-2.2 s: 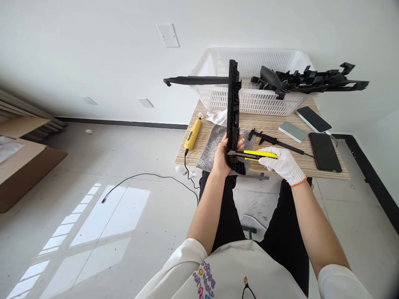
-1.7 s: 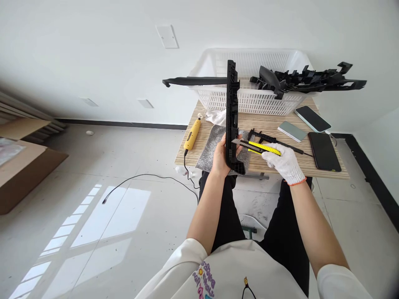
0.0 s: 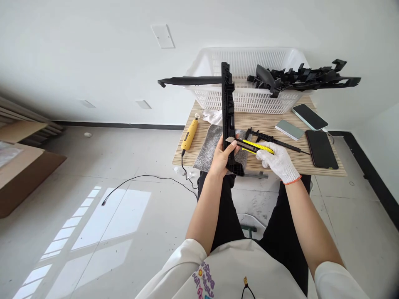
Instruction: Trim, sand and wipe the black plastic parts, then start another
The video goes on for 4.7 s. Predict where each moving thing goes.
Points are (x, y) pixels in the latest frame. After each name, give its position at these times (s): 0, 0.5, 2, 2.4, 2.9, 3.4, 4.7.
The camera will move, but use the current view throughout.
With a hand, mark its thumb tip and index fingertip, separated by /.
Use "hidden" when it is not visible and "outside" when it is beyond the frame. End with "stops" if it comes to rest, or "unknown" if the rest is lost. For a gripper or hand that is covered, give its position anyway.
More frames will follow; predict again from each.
yellow utility knife: (252, 146) (250, 148) (256, 153) (254, 153) (255, 148) (253, 154) (253, 158)
left hand: (237, 140)/(233, 131) (239, 140)/(233, 134) (233, 139)/(235, 133) (224, 136)/(236, 135) (224, 136)/(234, 133) (224, 137)/(234, 135) (234, 134)/(242, 133)
right hand: (256, 152)/(253, 146) (253, 153)/(251, 149) (262, 157)/(259, 150) (259, 156)/(257, 149) (257, 156)/(256, 147) (257, 158)/(255, 148) (257, 161)/(254, 153)

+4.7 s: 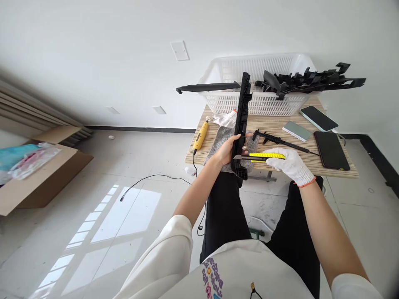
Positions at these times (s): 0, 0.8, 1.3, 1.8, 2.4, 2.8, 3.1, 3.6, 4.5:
long black plastic part: (241, 125) (239, 125) (239, 127) (235, 130) (239, 133) (242, 134) (243, 134) (244, 134) hidden
left hand: (242, 134)/(250, 133) (241, 138)/(247, 137) (240, 136)/(249, 138) (241, 139)/(246, 141) (248, 141)/(249, 144) (243, 135)/(252, 147) (244, 145)/(250, 147) (243, 135)/(252, 148) unknown

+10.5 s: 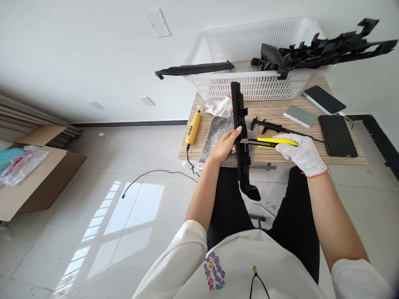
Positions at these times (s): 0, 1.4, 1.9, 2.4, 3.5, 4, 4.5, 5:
long black plastic part: (241, 139) (242, 141) (242, 139) (242, 141) (242, 147) (243, 153) stops

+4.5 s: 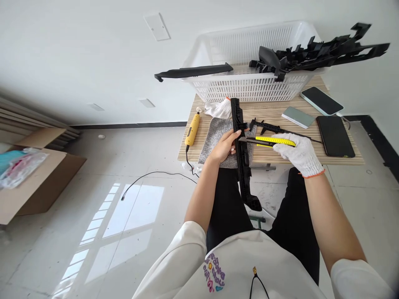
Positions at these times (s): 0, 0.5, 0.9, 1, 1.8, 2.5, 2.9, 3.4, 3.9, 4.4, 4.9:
yellow utility knife: (267, 141) (269, 140) (268, 141) (265, 145) (266, 143) (264, 146) (264, 145) (267, 141) (277, 132) (276, 137) (266, 141)
right hand: (271, 148)/(271, 140) (272, 147)/(271, 139) (270, 149)/(270, 139) (269, 149)/(270, 139) (269, 149)/(270, 140) (268, 151)/(268, 141) (269, 150)/(269, 140) (270, 149)/(270, 141) (281, 139)/(282, 132) (280, 143)/(278, 135) (269, 150)/(270, 140)

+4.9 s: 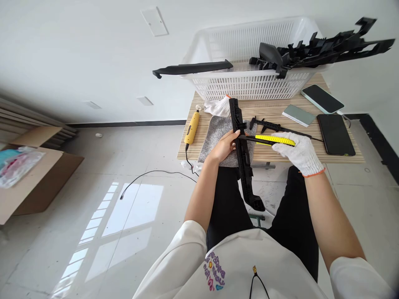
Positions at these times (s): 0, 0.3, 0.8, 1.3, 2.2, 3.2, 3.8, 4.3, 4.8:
long black plastic part: (243, 153) (242, 153) (241, 153) (235, 159) (247, 156) (245, 172) (236, 173) stops
yellow utility knife: (267, 140) (265, 144) (265, 142) (270, 141) (276, 132) (266, 130) (262, 134) (262, 132) (260, 137)
left hand: (242, 129)/(248, 133) (238, 131)/(248, 132) (234, 132)/(244, 135) (234, 129)/(240, 142) (239, 121)/(250, 125) (242, 122)/(250, 128) (241, 125)/(247, 123) (239, 125)/(244, 123) (234, 117)/(245, 123)
right hand: (270, 148)/(271, 139) (269, 148)/(270, 139) (269, 149)/(269, 139) (273, 148)/(274, 140) (280, 138)/(283, 134) (268, 134)/(270, 130) (268, 138)/(266, 131) stops

